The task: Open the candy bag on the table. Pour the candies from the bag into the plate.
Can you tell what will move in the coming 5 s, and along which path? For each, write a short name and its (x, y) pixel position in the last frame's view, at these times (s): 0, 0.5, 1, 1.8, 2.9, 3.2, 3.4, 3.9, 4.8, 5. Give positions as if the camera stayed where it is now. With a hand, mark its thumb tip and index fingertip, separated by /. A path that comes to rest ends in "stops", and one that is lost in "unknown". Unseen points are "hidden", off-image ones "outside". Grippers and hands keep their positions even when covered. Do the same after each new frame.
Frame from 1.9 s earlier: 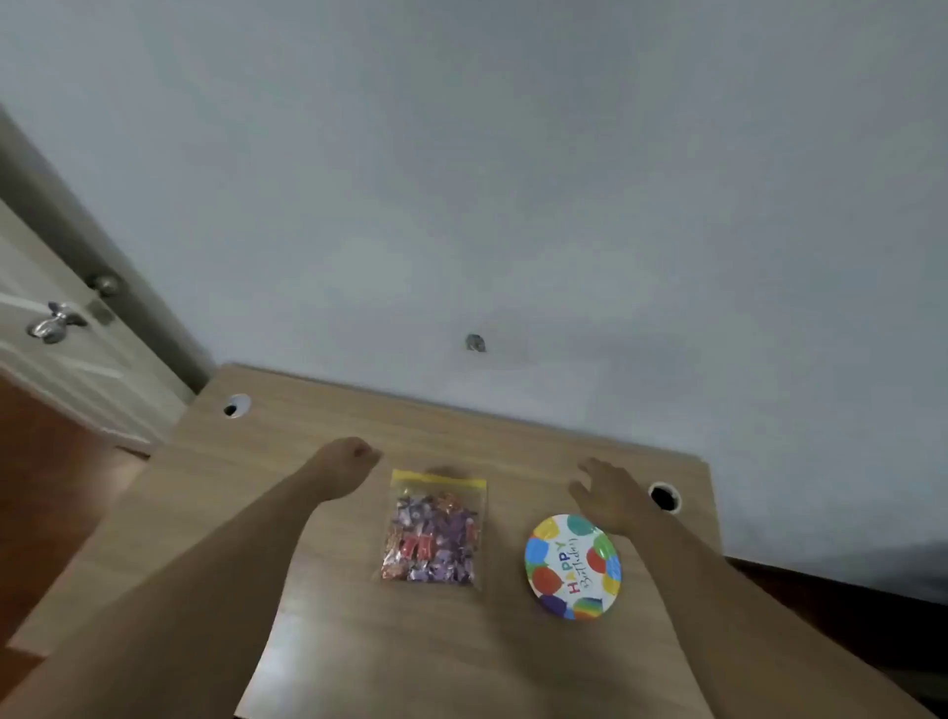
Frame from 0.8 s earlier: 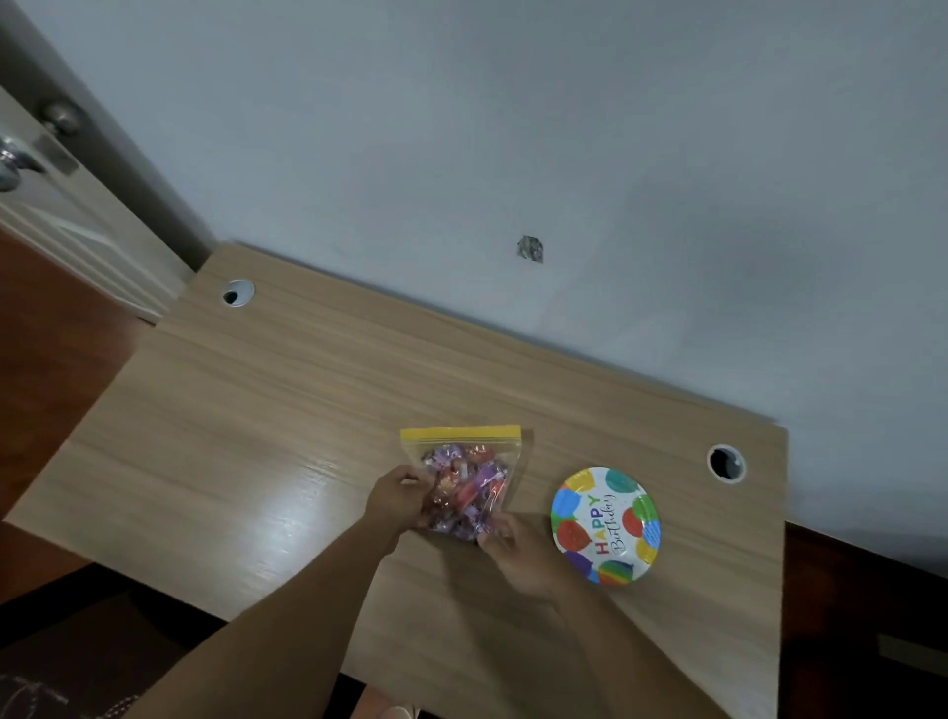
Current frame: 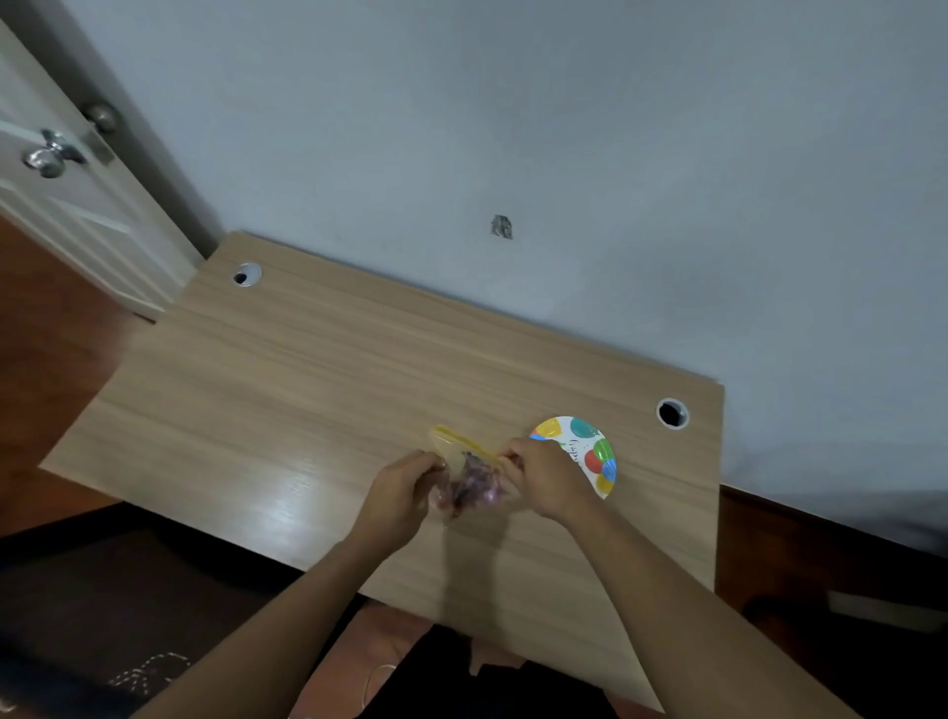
clear zip bag with yellow seal: (472, 471) (490, 503) (498, 507) (493, 483) (518, 467) (570, 464) (583, 477) (588, 502) (567, 510) (565, 513)
pile of wrapped candies: (474, 483) (485, 521) (491, 543) (494, 485) (511, 495) (556, 495) (567, 517) (571, 539) (558, 528) (557, 528)
left hand: (433, 472)/(442, 476) (452, 478)/(444, 494) (490, 490)/(496, 501) (443, 456)/(440, 470) (499, 462)/(487, 416) (536, 463)/(540, 445) (537, 434)/(553, 454) (524, 443)/(559, 477) (534, 488)/(530, 509) (534, 496)/(528, 510)
right hand: (503, 462)/(500, 464) (495, 504)/(503, 507) (503, 507)/(505, 515) (542, 491)/(550, 497) (535, 536)/(542, 505) (527, 522)/(545, 482) (548, 513)/(558, 486) (570, 542)/(572, 513) (580, 531)/(572, 547) (579, 531)/(566, 528)

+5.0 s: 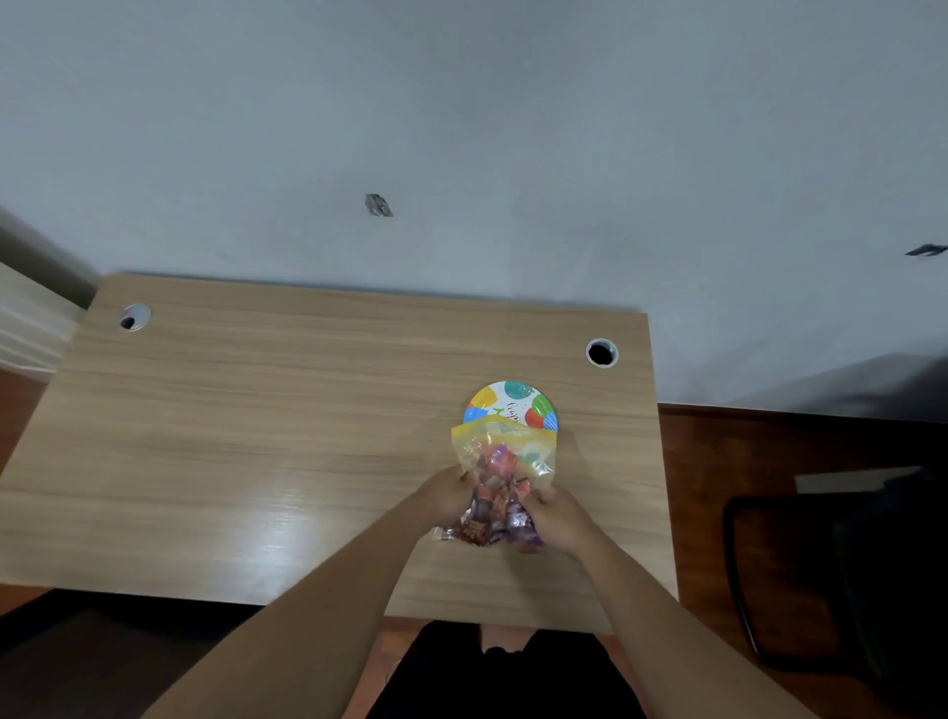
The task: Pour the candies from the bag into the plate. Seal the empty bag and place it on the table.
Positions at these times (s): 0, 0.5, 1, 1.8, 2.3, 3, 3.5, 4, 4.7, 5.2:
clear zip bag with yellow seal: (502, 480) (503, 482) (502, 483) (501, 489) (506, 484) (509, 481) (515, 442) (495, 436) (478, 416) (466, 432)
pile of wrapped candies: (496, 497) (499, 490) (501, 478) (504, 450) (508, 429) stops
left hand: (473, 470)/(473, 485) (472, 469)/(476, 484) (473, 471)/(475, 493) (480, 498)/(479, 503) (487, 500)/(488, 495) (493, 486)/(493, 487) (466, 468)/(459, 461) (439, 424)/(427, 432) (440, 401)/(437, 404) (441, 400)/(437, 395)
right hand: (521, 493)/(511, 493) (521, 495)/(514, 494) (517, 506)/(514, 514) (517, 511)/(516, 516) (527, 509)/(528, 513) (529, 512)/(530, 507) (527, 491)/(536, 478) (535, 457)/(532, 461) (474, 434)/(483, 391) (443, 410)/(462, 413)

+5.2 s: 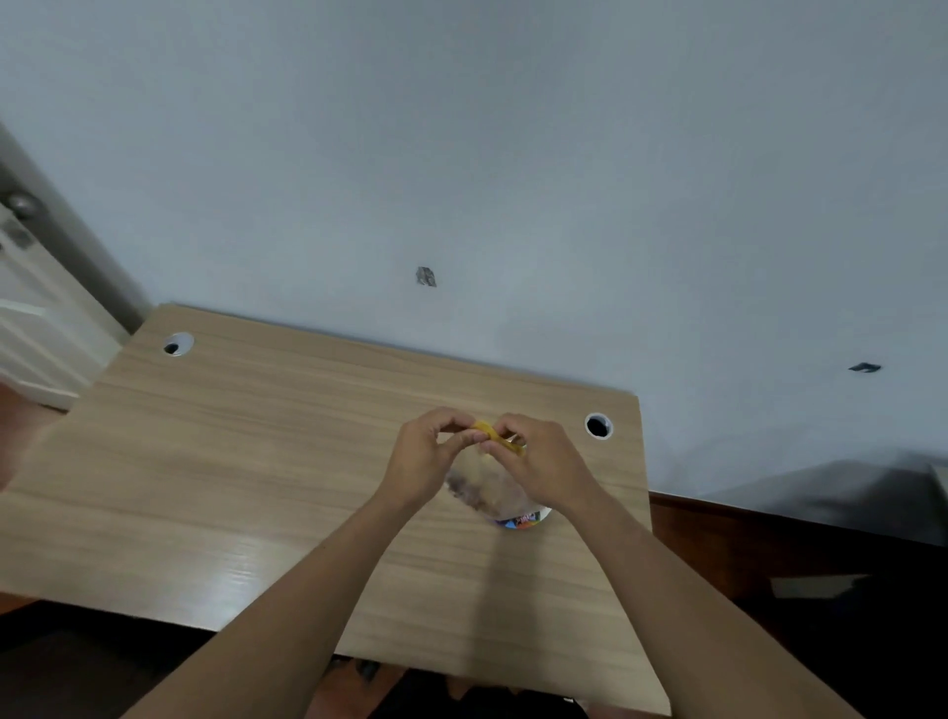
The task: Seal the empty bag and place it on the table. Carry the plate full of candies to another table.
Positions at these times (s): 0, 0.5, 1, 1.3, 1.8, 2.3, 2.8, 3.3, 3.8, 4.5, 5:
clear zip bag with yellow seal: (486, 474) (479, 465) (475, 456) (463, 438) (446, 433) (411, 481) (391, 484) (401, 458) (398, 466) stops
pile of wrapped candies: (515, 508) (515, 508) (515, 508) (515, 508) (515, 508) (515, 508) (515, 508) (515, 508) (515, 508) (516, 483) (536, 494)
left hand: (478, 435)/(474, 432) (471, 428)/(469, 428) (461, 419)/(455, 421) (425, 398)/(422, 397) (382, 392)/(384, 396) (354, 459)/(351, 466) (329, 470)/(326, 463) (411, 467)/(419, 469) (466, 475)/(462, 491) (477, 475)/(479, 484) (491, 481)/(494, 493)
right hand: (482, 443)/(495, 448) (476, 435)/(486, 443) (471, 430)/(492, 443) (487, 434)/(511, 449) (490, 440)/(518, 456) (461, 487)/(478, 498) (462, 488)/(455, 476) (544, 494)/(541, 485) (564, 498)/(557, 499) (552, 504)/(551, 504) (575, 523)/(573, 521)

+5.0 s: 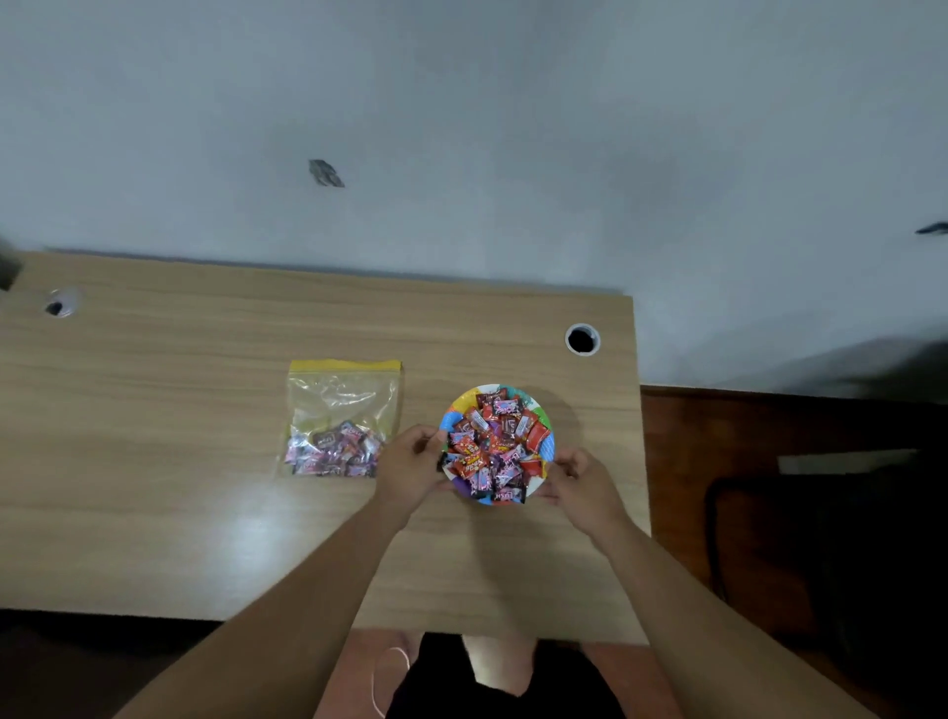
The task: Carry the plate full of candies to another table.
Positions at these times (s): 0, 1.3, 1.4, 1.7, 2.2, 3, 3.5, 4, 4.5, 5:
colorful birthday paper plate: (496, 445) outside outside outside outside outside outside outside outside outside
pile of wrapped candies: (496, 446) outside outside outside outside outside outside outside outside outside
left hand: (443, 434)/(448, 447) outside outside outside outside outside outside outside outside outside
right hand: (549, 467)/(546, 465) outside outside outside outside outside outside outside outside outside

